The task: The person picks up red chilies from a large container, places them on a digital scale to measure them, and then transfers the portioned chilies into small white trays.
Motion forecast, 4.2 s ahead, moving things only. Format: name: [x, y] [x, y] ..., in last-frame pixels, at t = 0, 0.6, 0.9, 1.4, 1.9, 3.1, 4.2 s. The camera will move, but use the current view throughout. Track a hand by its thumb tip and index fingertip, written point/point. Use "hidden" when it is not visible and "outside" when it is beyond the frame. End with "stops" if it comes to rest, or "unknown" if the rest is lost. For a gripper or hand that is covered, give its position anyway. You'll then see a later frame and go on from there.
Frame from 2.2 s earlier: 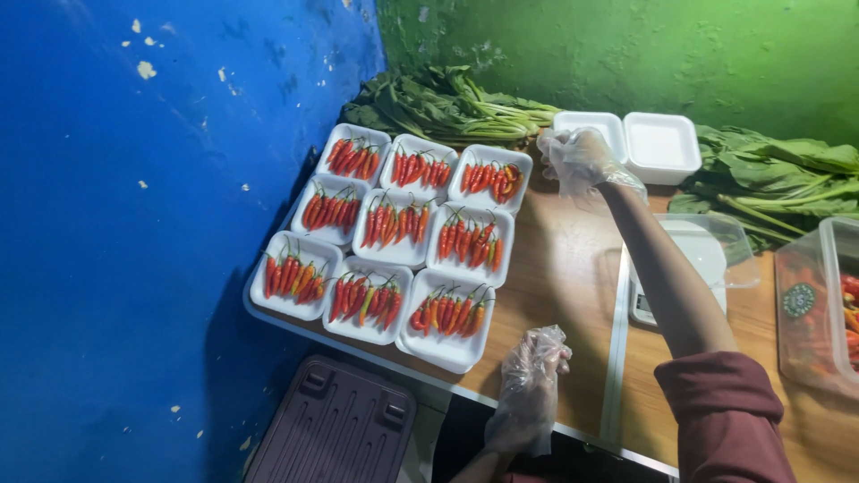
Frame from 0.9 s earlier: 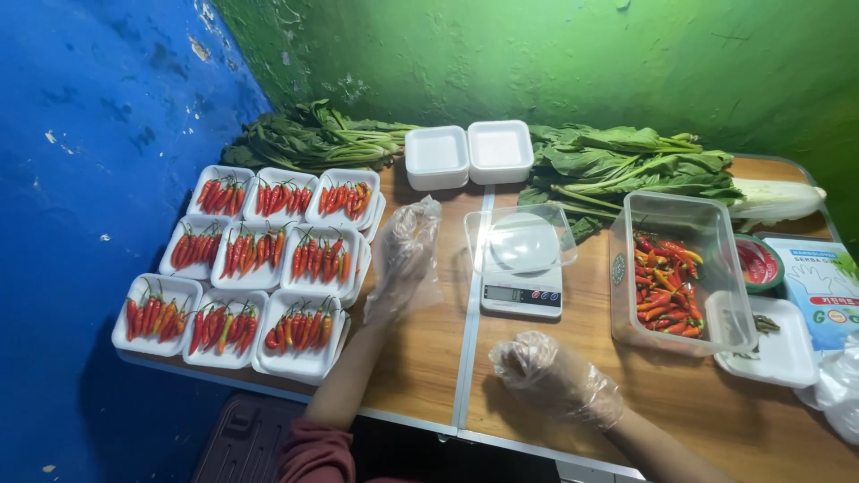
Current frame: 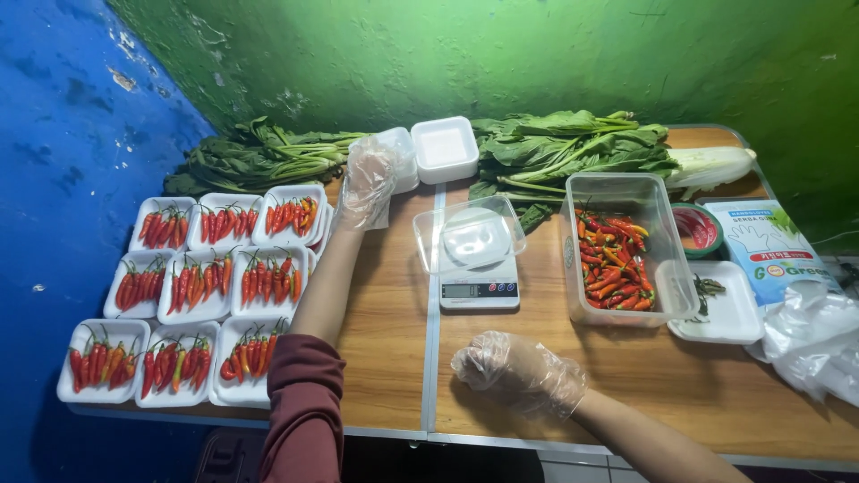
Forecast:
white foam tray: [385, 153] [383, 156] [385, 144] [402, 341] [406, 375] [406, 375] [442, 371]
single orange-red chili: hidden hidden hidden hidden hidden [631, 220] [452, 383]
left hand: [398, 180]/[393, 172] [394, 178]/[388, 166] [399, 165]/[387, 162] [404, 392]/[420, 384] [383, 379]/[377, 346] [395, 360]/[403, 348] [416, 374]/[422, 350]
right hand: [470, 366]/[472, 356] [465, 354]/[468, 352] [467, 356]/[472, 359] [478, 355]/[474, 351] [476, 343]/[473, 335] [633, 232]/[642, 218] [447, 402]/[451, 379]

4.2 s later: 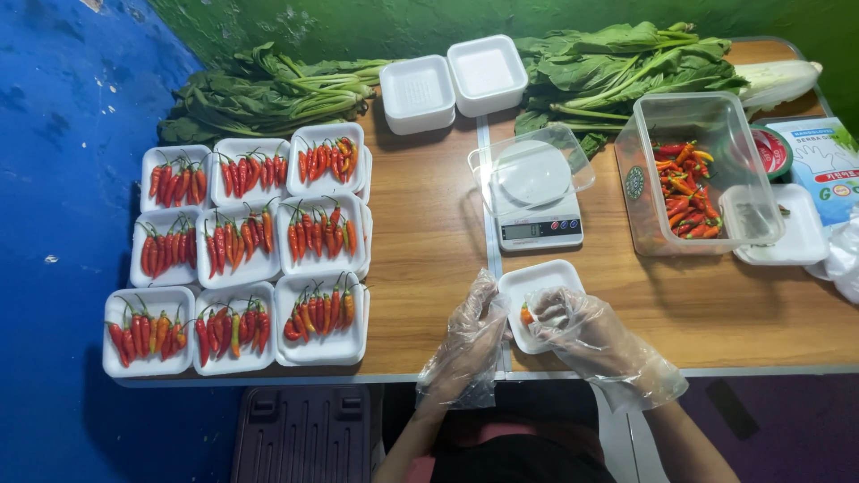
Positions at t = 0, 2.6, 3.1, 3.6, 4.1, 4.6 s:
pair of orange chilies: hidden hidden [732, 118] [552, 284] [537, 306] [536, 310]
left hand: [506, 309]/[503, 285] [513, 299]/[503, 282] [507, 308]/[508, 291] [505, 311]/[501, 291] [515, 316]/[511, 289] [532, 295]/[519, 286]
right hand: [532, 333]/[531, 311] [675, 147]/[685, 161] [727, 144]/[739, 142] [548, 293]/[551, 283] [537, 301]/[537, 292] [611, 270]/[605, 265]

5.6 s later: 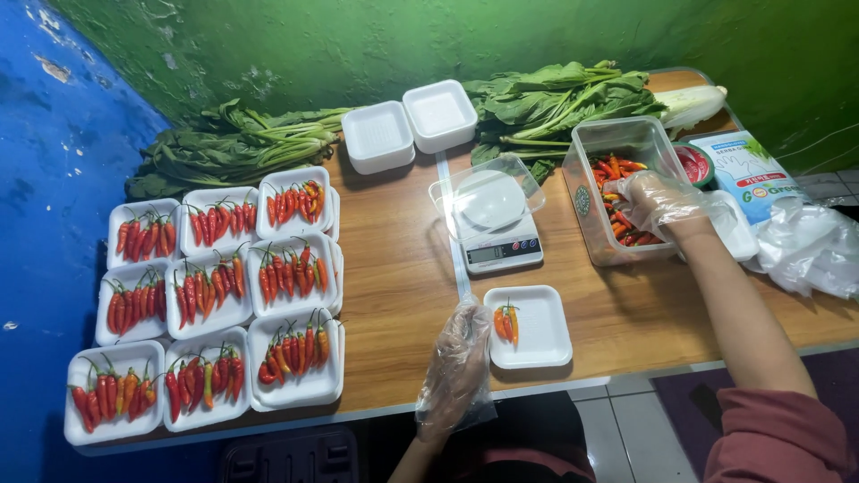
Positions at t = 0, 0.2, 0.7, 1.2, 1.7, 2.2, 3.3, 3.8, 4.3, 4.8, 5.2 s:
small bunch of red and yellow chilies: [616, 199] [622, 189] [653, 164] [539, 278] [532, 332] [527, 334] [530, 328] [527, 328] [530, 331] [530, 333] [534, 322]
right hand: [628, 192]/[615, 178] [626, 194]/[617, 192] [665, 175]/[675, 163] [555, 286]/[542, 274] [534, 355]/[545, 335] [521, 337]/[528, 323] [527, 321]/[548, 310] [543, 316]/[543, 311] [545, 324]/[543, 311] [537, 340]/[541, 347] [528, 335]/[548, 320]

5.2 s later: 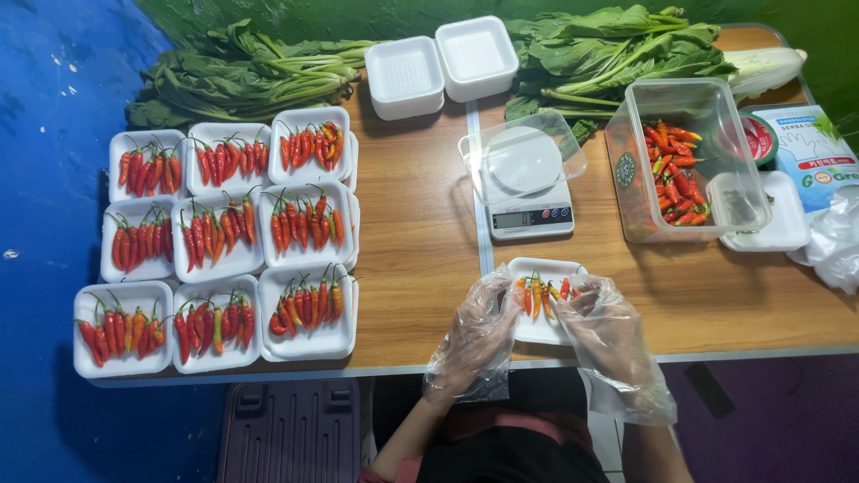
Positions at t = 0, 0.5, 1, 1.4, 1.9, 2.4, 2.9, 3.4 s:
white foam tray: [549, 301] [548, 301] [547, 300] [544, 270] [534, 150] [526, 134] [534, 119] [543, 103]
single orange-red chili: [519, 293] [522, 292] [519, 292] [513, 264] [506, 145] [499, 130] [492, 188] [487, 192]
pair of orange chilies: [533, 299] [533, 299] [531, 297] [527, 267] [519, 147] [513, 132] [508, 172] [505, 176]
small bunch of red and yellow chilies: [560, 295] [562, 300] [560, 298] [559, 268] [552, 149] [541, 134] [535, 165] [533, 168]
left hand: [520, 287]/[515, 278] [515, 301]/[521, 289] [515, 291]/[520, 285] [516, 275]/[518, 259] [457, 172]/[459, 149] [478, 177]/[471, 160] [480, 173]/[470, 163] [463, 174]/[459, 157]
right hand: [552, 307]/[573, 293] [570, 296]/[583, 289] [576, 288]/[586, 282] [577, 249]/[573, 242] [560, 130]/[565, 132] [556, 114]/[562, 102] [573, 111]/[584, 98] [594, 117]/[621, 120]

